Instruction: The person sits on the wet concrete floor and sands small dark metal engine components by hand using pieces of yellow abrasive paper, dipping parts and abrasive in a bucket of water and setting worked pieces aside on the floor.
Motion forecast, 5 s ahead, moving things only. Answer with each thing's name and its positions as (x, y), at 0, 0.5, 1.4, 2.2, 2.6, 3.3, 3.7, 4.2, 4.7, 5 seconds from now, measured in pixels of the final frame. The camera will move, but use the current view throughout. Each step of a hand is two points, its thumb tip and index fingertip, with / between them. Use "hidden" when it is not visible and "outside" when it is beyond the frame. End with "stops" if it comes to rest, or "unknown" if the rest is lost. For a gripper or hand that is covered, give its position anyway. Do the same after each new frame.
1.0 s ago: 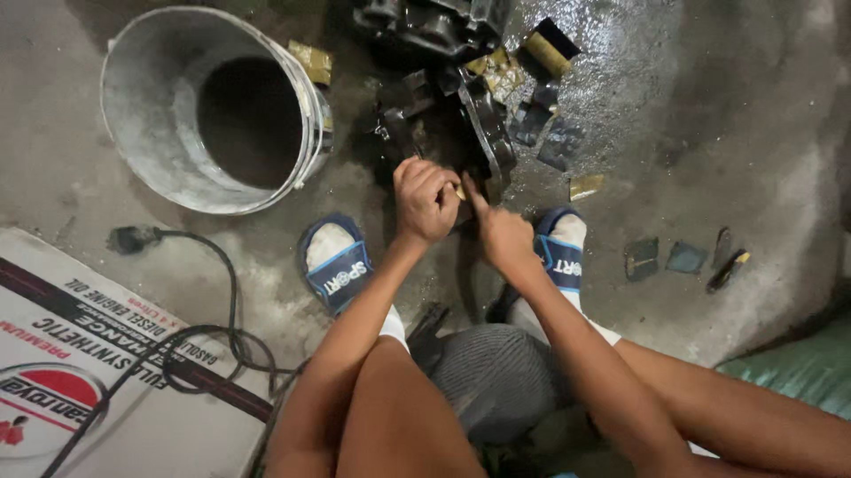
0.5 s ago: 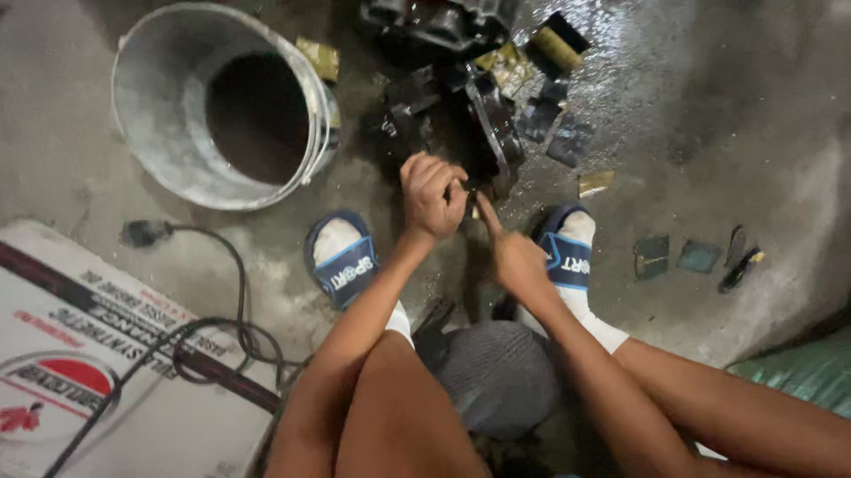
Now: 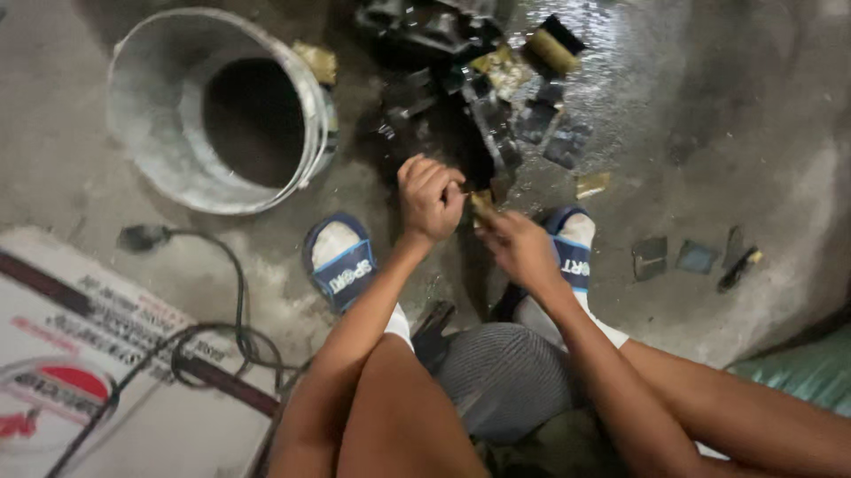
small folded piece of yellow sandpaper: (481, 206) (470, 199) (476, 196) hidden hidden (460, 191) (466, 215) (463, 206) (512, 201) (493, 198)
dark metal brake caliper: (449, 133) (449, 134) (441, 135) (436, 133) (436, 121) (445, 145) (445, 145) (445, 145) (448, 141) (446, 137)
left hand: (454, 185)/(457, 184) (454, 185)/(457, 182) (439, 163)/(439, 150) (293, 41)/(303, 54) (475, 180)/(470, 178) (280, 117)/(272, 121) (314, 160)/(314, 157) (416, 197)/(426, 181) (442, 183)/(450, 177) (440, 187)/(446, 182)
right hand: (480, 237)/(481, 208) (477, 240)/(480, 188) (487, 226)/(492, 229) (455, 157)/(448, 135) (449, 175)/(436, 142) (452, 206)/(454, 177) (461, 244)/(473, 229) (476, 232)/(463, 181) (511, 218)/(515, 196) (494, 216)/(503, 198)

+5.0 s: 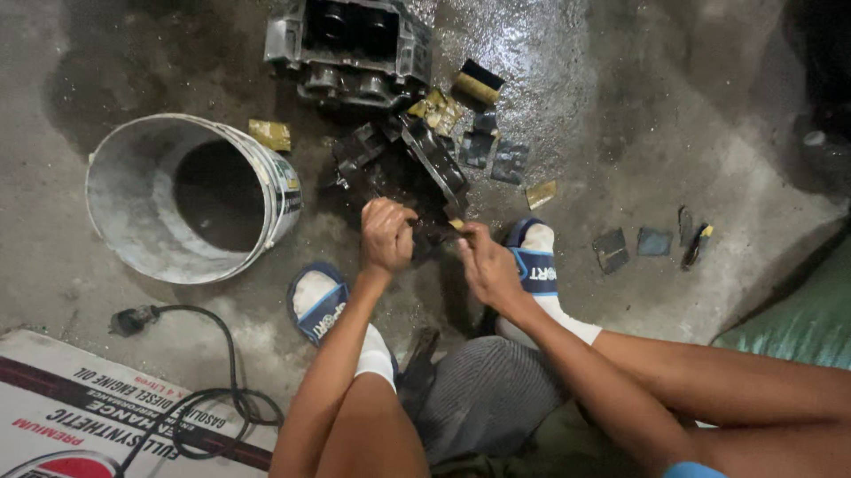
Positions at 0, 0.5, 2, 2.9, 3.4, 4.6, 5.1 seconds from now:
small folded piece of yellow sandpaper: (457, 224) (425, 229) (437, 240) (432, 215) (429, 208) (423, 202) hidden
left hand: (407, 224)/(411, 218) (408, 224)/(411, 219) (409, 223)/(413, 215) (405, 209)/(406, 205) (404, 208)/(406, 205) (408, 205)/(406, 202) (413, 207)/(409, 201)
right hand: (462, 241)/(467, 223) (431, 242)/(426, 223) (432, 233)/(419, 224) (435, 229)/(421, 204) (429, 220)/(422, 195) (420, 231)/(410, 185) unknown

